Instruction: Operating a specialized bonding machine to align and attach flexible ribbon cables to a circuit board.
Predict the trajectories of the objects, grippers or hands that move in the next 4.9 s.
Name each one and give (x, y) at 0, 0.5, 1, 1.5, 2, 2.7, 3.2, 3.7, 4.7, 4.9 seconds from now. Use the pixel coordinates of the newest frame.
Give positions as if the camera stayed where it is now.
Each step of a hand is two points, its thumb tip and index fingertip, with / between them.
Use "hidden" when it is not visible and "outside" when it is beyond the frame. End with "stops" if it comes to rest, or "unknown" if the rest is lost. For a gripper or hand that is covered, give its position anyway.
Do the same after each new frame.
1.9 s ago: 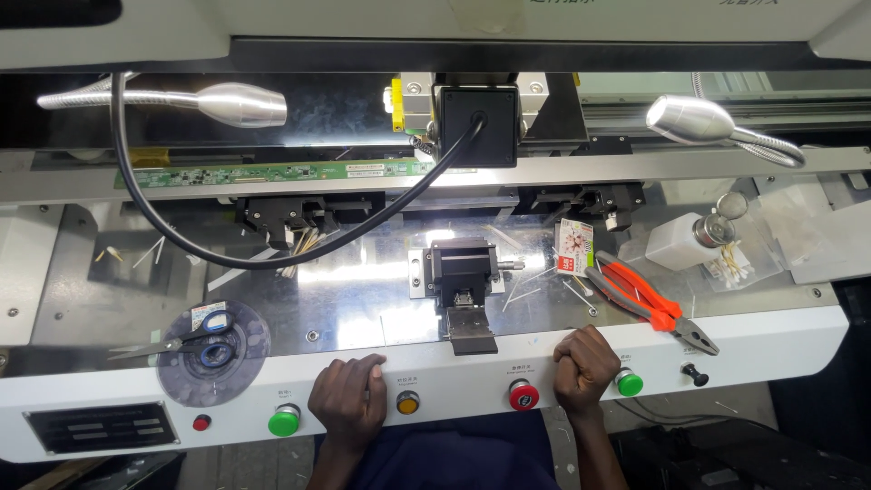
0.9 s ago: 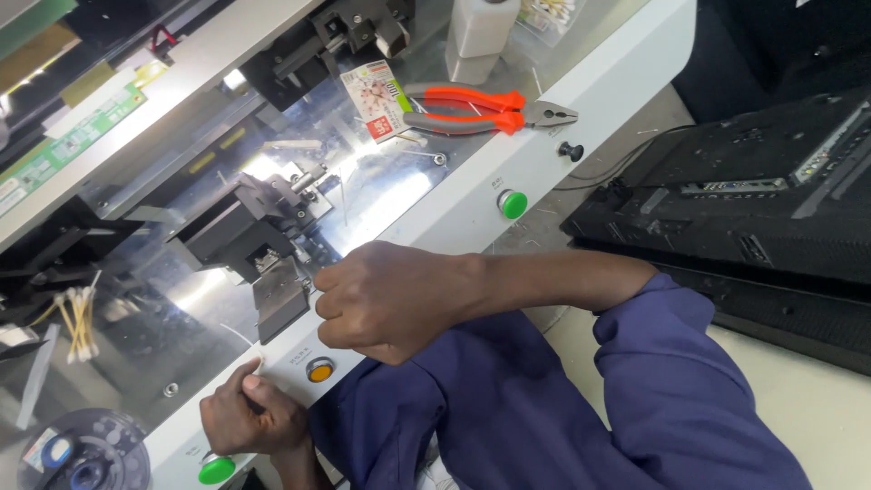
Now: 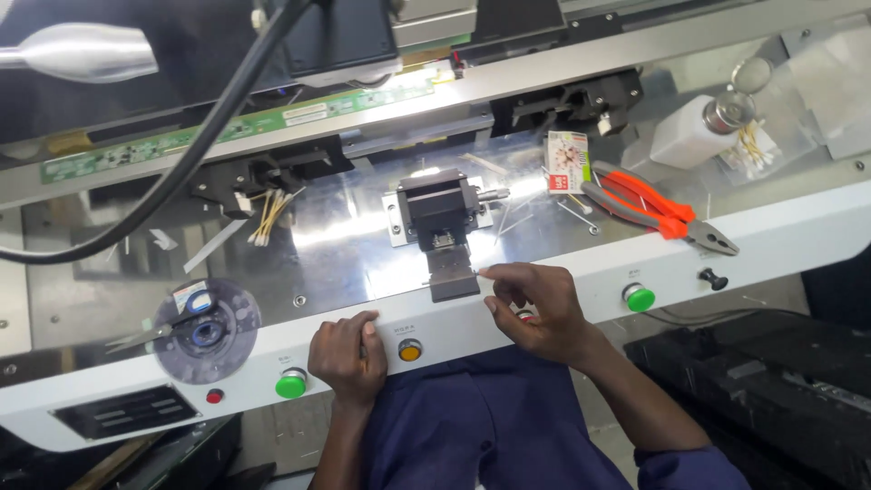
translucent round tape reel: (207, 333) (207, 333) (207, 333) (207, 333) (207, 333) (207, 333) (207, 333) (207, 333) (199, 330) (189, 325)
left hand: (361, 323)/(373, 315) (362, 322)/(372, 312) (359, 323)/(370, 313) (365, 320)/(357, 302) (357, 313)/(355, 310) (347, 315)/(352, 316) (346, 333)/(354, 336) (339, 348)/(350, 346) (233, 349)/(193, 338) (215, 339)/(182, 332)
right hand: (489, 300)/(483, 285) (472, 319)/(451, 299) (493, 310)/(479, 287) (525, 259)/(513, 246) (524, 260)/(513, 248) (523, 261)/(510, 250) (525, 262)/(508, 251) (531, 262)/(519, 249) (536, 261)/(525, 242) (534, 261)/(525, 243)

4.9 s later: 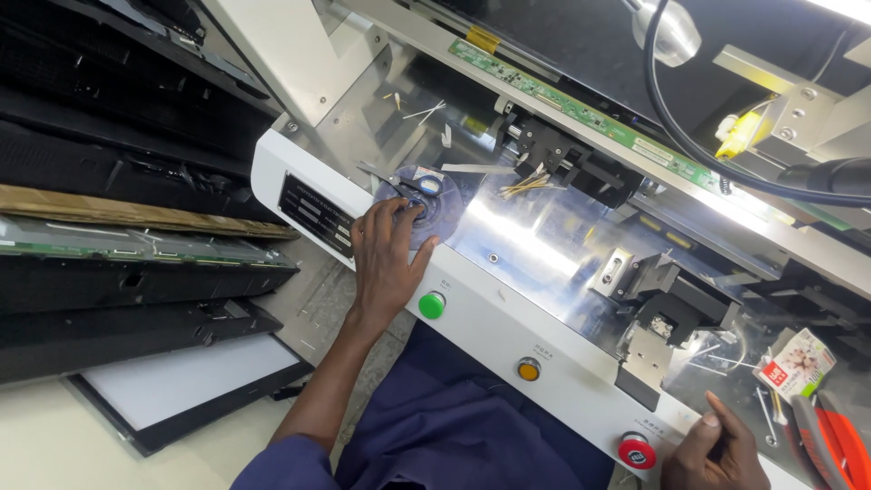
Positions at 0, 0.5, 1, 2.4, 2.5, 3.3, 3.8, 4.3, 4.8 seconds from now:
translucent round tape reel: (419, 208) (407, 191) stops
left hand: (434, 235)/(419, 210) (485, 259)/(482, 246) (530, 297)/(516, 310) (541, 307)/(530, 317) stops

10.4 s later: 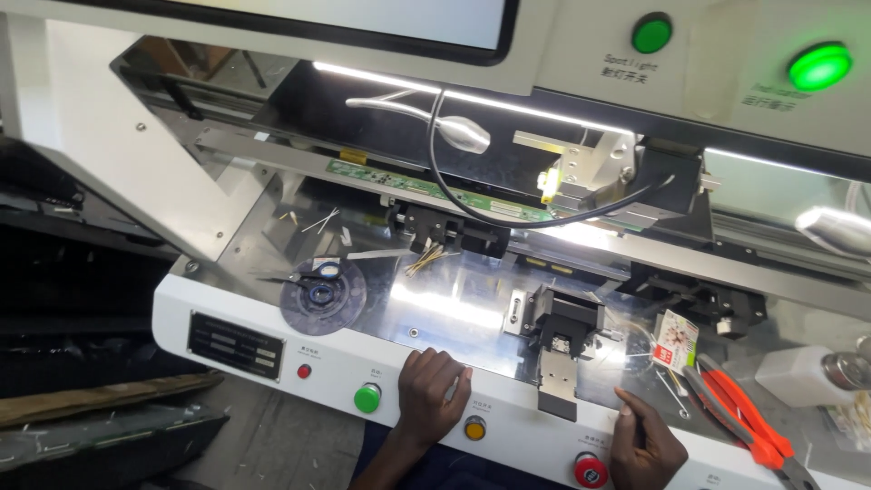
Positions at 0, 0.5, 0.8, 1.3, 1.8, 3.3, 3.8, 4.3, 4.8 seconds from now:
left hand: (464, 367)/(456, 380) (464, 366)/(457, 380) (463, 366)/(457, 379) (464, 365)/(457, 379) (462, 362)/(457, 378) (461, 362)/(469, 353) stops

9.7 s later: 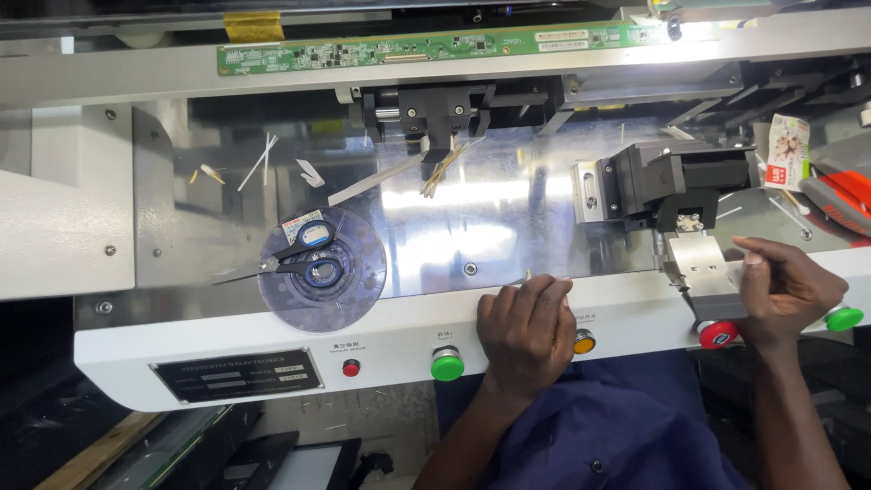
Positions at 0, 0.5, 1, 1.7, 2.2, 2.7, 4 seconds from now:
left hand: (556, 297)/(566, 284) (551, 296)/(560, 281) (550, 294)/(561, 281) (552, 292)/(564, 279) (555, 297)/(566, 287) (573, 301)/(584, 294) (575, 293)/(583, 281)
right hand: (760, 256)/(745, 238) (758, 250)/(745, 239) (757, 249)/(745, 238) (756, 254)/(744, 238) (761, 262)/(746, 242) outside (813, 245)/(800, 210)

